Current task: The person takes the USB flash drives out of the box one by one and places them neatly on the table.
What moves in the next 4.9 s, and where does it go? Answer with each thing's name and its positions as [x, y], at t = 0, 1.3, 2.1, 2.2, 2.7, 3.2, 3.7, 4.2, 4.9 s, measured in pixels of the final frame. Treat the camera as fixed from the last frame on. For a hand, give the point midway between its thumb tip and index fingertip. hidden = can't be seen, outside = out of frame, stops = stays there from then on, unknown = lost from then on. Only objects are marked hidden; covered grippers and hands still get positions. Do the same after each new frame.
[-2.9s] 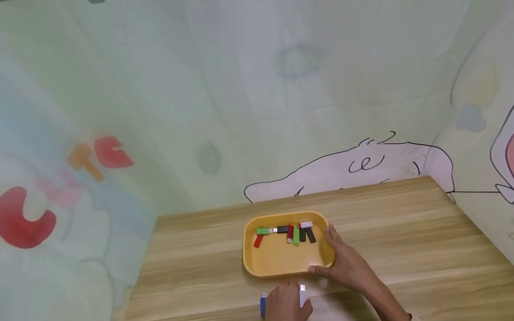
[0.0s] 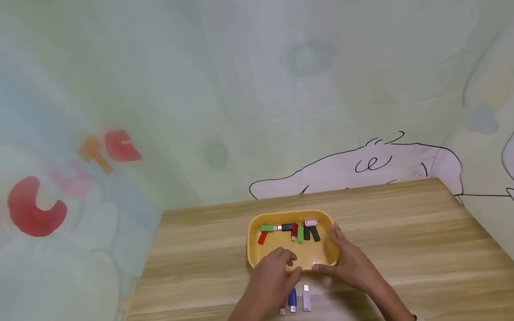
left hand: [290, 264] [278, 239] [281, 230] [281, 229] [284, 230] [286, 232] stops

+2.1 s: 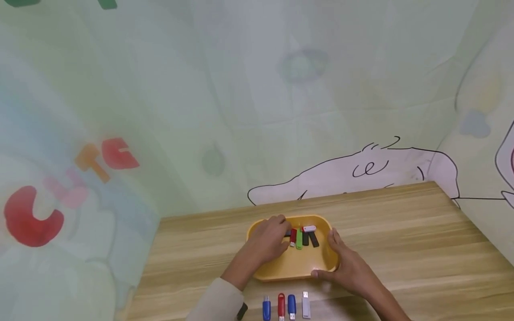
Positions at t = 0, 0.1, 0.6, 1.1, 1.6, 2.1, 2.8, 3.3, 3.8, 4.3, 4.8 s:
dark red USB flash drive: [293, 237] [293, 237] [293, 237] [293, 237] [293, 238] [294, 240] [293, 240] [295, 243] [299, 249] [306, 260] [309, 272]
left hand: [279, 236] [280, 234] [283, 235] [285, 237] [285, 241] [283, 243] [285, 241] [288, 247] [291, 251] [298, 260] [300, 272]

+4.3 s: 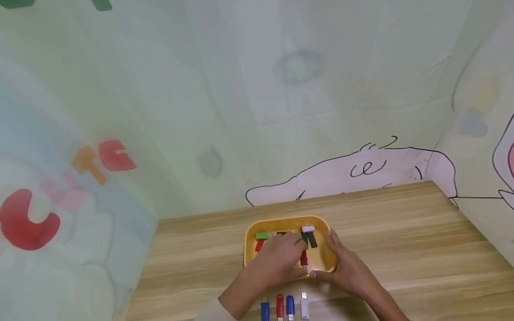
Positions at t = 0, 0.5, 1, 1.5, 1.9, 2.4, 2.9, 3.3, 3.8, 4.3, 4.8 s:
dark red USB flash drive: [304, 260] [307, 272] [308, 284] [310, 293] [312, 299] [317, 308] stops
left hand: [296, 260] [298, 272] [300, 286] [302, 295] [305, 299] [309, 309] [312, 309] [313, 309] [315, 310] [315, 310] [303, 290]

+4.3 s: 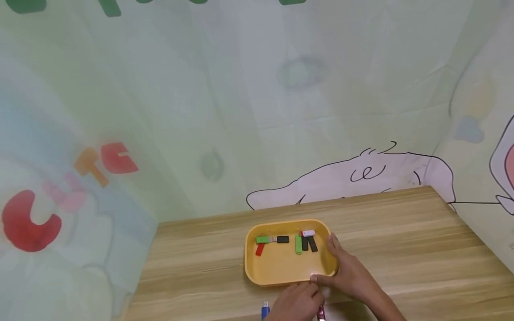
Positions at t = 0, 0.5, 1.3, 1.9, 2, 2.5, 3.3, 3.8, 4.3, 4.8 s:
left hand: [316, 314] [305, 294] [289, 256] [287, 244] stops

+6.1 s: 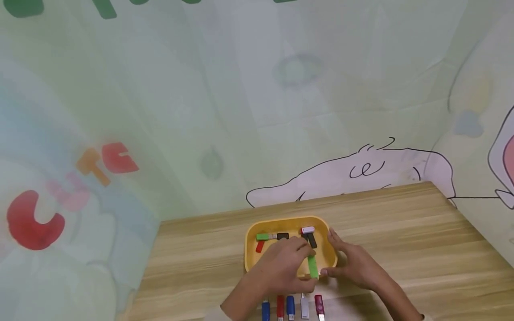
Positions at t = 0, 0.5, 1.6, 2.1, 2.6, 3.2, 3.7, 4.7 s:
light green USB flash drive: [313, 267] [321, 282] [334, 306] [334, 307] [333, 308] [333, 309] [334, 308] [332, 305]
left hand: [306, 265] [314, 282] [328, 304] [327, 306] [327, 310] [326, 311] [326, 310] [304, 279]

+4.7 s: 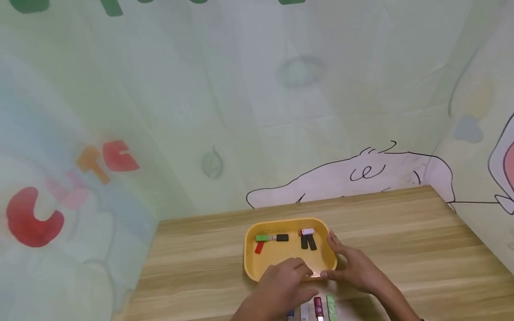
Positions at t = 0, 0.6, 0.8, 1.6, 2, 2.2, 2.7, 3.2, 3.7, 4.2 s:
small bright red USB flash drive: [259, 247] hidden hidden hidden hidden hidden [268, 257] [270, 258] stops
left hand: [304, 281] [263, 249] [258, 247] [256, 248] [258, 253] [257, 254] [258, 256] [262, 260] stops

